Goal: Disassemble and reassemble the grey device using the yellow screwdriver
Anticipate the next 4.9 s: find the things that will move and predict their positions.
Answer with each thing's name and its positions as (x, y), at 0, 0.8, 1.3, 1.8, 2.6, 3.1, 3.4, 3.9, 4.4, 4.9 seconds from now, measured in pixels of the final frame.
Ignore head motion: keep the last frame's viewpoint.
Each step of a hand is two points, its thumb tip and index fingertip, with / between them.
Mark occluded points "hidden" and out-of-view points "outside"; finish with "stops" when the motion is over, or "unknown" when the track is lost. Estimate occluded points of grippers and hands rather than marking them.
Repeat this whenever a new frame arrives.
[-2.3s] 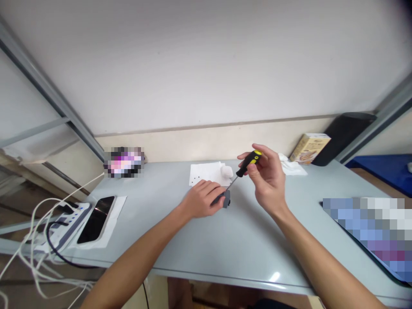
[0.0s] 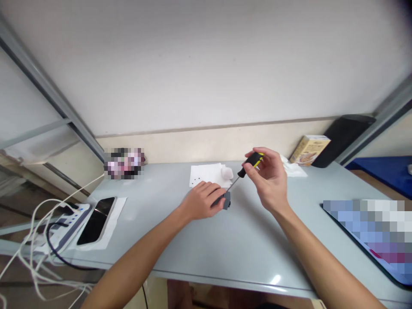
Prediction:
left hand: (221, 198)/(225, 194) (223, 195)/(226, 190) (229, 200)/(225, 192) stops
right hand: (245, 165)/(254, 152) (249, 165)/(261, 152) (248, 166)/(259, 153) (248, 166)/(259, 153) (248, 166)/(259, 154) (247, 166)/(259, 154) (247, 166)/(259, 153) (250, 164)/(263, 152) (248, 166)/(259, 154) (247, 166)/(259, 153)

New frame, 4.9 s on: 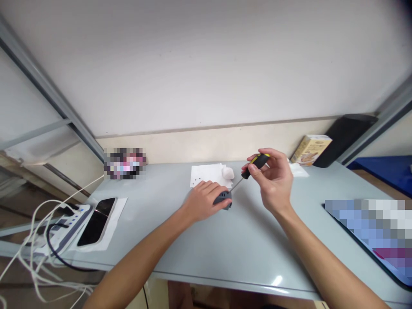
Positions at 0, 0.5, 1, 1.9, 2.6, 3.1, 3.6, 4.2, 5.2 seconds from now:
yellow and black screwdriver: (250, 170) (251, 169) (250, 169) (248, 169) (243, 167) stops
right hand: (249, 166)/(260, 153) (249, 166)/(261, 154) (248, 166)/(260, 153) (245, 166)/(256, 153) (249, 158)/(247, 149) (246, 161)/(248, 154) (260, 155)/(250, 152) (243, 164)/(249, 153) (247, 163)/(244, 149)

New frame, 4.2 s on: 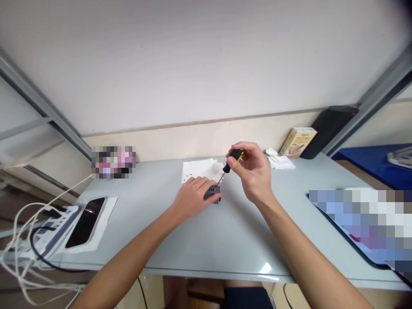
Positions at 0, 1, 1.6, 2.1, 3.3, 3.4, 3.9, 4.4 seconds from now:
left hand: (221, 194)/(214, 186) (221, 194)/(214, 186) (221, 194)/(214, 187) (220, 194)/(215, 187) (213, 186)/(214, 187) stops
right hand: (228, 159)/(234, 147) (231, 157)/(229, 144) (223, 161)/(233, 150) (229, 157)/(234, 144) (233, 155)/(239, 143) (234, 155)/(239, 144) (236, 154)/(241, 142) (237, 154)/(244, 142)

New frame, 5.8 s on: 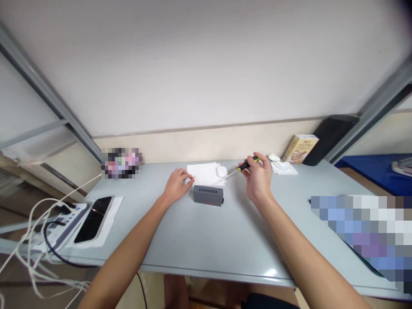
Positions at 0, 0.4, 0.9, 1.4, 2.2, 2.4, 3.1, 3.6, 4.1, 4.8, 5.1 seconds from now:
yellow and black screwdriver: (243, 167) (246, 178) (230, 181) (233, 185) (235, 187) (236, 188) (240, 188) (244, 186) (258, 183) (235, 176) (234, 177)
grey device body with circuit board: (209, 196) (209, 196) (215, 194) (220, 197) (219, 199) (219, 199) (211, 199) (210, 200) (215, 198) stops
grey device cover: (209, 196) (209, 196) (215, 193) (220, 196) (220, 197) (221, 197) (225, 197) (229, 197) (244, 196) (238, 199) (238, 199)
left hand: (192, 179)/(194, 180) (196, 181)/(202, 175) (209, 190)/(211, 185) (212, 191)/(215, 188) (217, 213)/(222, 194) (217, 213)/(223, 194) (213, 214)/(218, 192) (213, 210)/(220, 193) (204, 210)/(216, 194) stops
right hand: (247, 156)/(255, 155) (238, 166)/(242, 162) (220, 178)/(221, 186) (220, 188)/(227, 195) (225, 193)/(226, 189) (226, 194)/(225, 189) (230, 196)/(228, 188) (233, 194)/(232, 189) (247, 191)/(244, 186) (231, 171)/(241, 164) (229, 172)/(238, 166)

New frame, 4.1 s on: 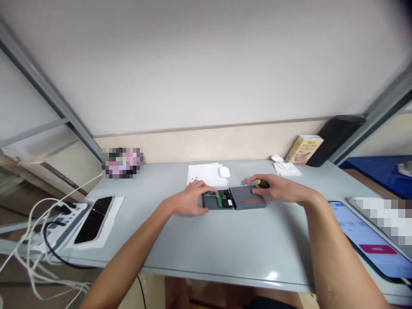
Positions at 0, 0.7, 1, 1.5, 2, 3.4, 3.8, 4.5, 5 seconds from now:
yellow and black screwdriver: (262, 184) (238, 177) (237, 178) (234, 176) (238, 175) stops
left hand: (207, 211)/(218, 195) (204, 210)/(217, 194) (204, 210)/(216, 193) (205, 210)/(210, 195) (212, 205)/(216, 189) (222, 209)/(226, 196) stops
right hand: (251, 192)/(248, 187) (235, 172)/(245, 164) (233, 173)/(242, 167) (227, 168)/(234, 167) (233, 165)/(235, 167) stops

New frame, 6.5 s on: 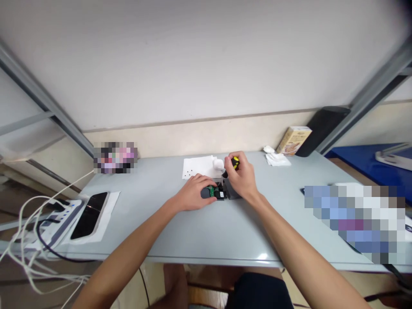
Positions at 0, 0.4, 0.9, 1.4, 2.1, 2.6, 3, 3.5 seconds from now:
right hand: (225, 159)/(227, 161) (227, 159)/(228, 162) (223, 162)/(225, 164) (222, 159)/(221, 151) (231, 156)/(228, 151) (241, 148)/(231, 158) (238, 150)/(230, 159) (236, 150)/(229, 159)

